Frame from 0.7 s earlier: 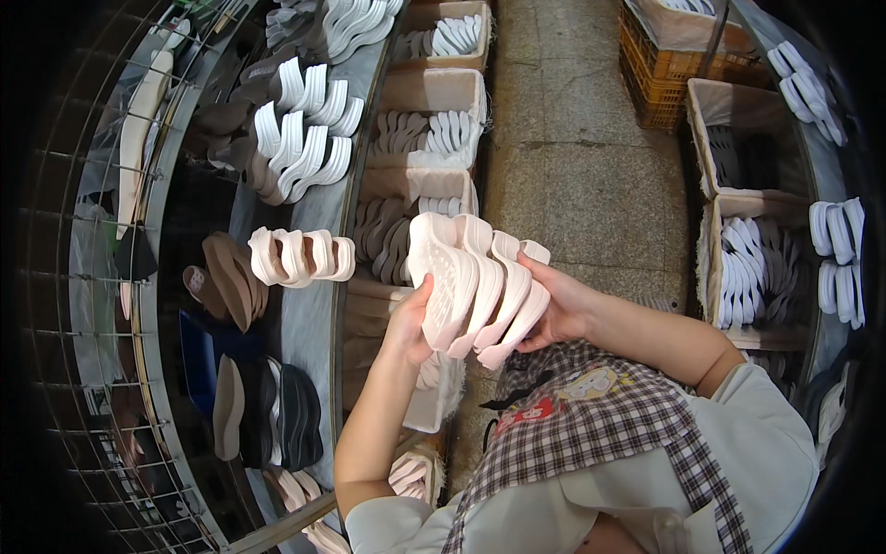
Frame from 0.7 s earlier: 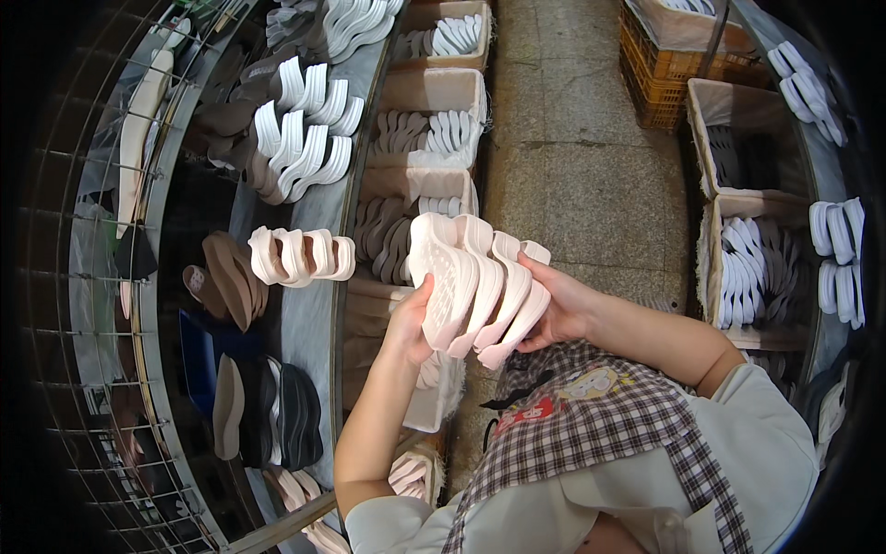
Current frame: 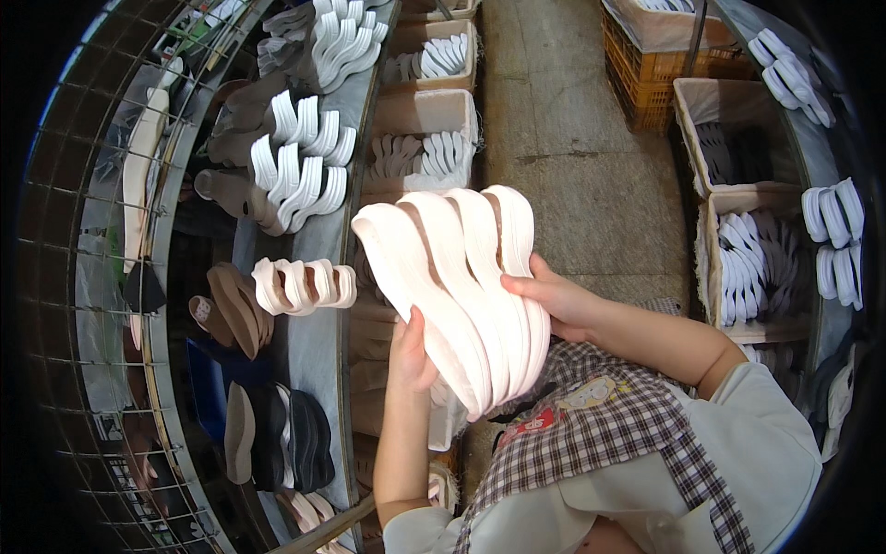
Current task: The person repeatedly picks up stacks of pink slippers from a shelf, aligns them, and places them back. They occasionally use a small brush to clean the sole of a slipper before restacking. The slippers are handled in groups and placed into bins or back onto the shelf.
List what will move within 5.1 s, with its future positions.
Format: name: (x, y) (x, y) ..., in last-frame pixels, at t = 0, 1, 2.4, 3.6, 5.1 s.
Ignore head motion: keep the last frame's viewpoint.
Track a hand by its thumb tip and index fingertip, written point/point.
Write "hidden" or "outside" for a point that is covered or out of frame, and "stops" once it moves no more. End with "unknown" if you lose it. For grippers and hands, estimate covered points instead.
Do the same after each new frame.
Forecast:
stack of pink slipper soles: (464, 291) (487, 286) (437, 246) (444, 253) (478, 239)
left hand: (417, 306)/(431, 286) (444, 265)/(461, 262) (403, 278)/(404, 249) (413, 283)/(408, 257) (448, 303)/(436, 270)
right hand: (502, 280)/(509, 261) (530, 256)/(496, 288) (507, 299)/(499, 221) (521, 299)/(495, 225) (526, 275)/(503, 214)

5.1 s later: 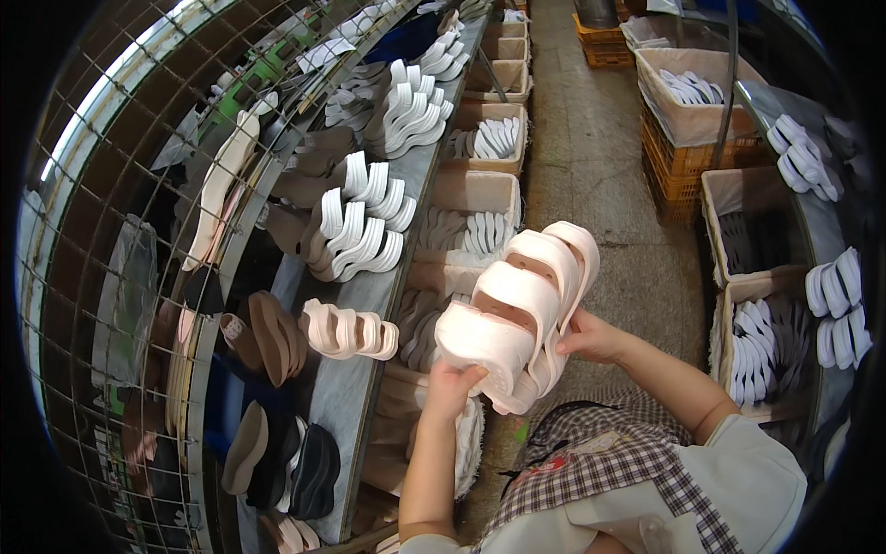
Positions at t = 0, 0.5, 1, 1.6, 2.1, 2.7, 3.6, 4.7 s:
stack of pink slipper soles: (518, 316) (509, 350) (491, 357) (481, 361) (487, 355) (486, 356) (486, 357) hidden
left hand: (484, 368)/(477, 338) (481, 364)/(475, 340) (458, 358)/(469, 337) (445, 361)/(463, 340) (433, 367)/(458, 345) (433, 374)/(455, 351) unknown
right hand: (556, 349)/(541, 297) (540, 306)/(526, 256) (559, 327)/(534, 299) (565, 338)/(532, 303) (571, 336)/(537, 301) (572, 339)/(538, 303) (563, 336)/(535, 304) unknown

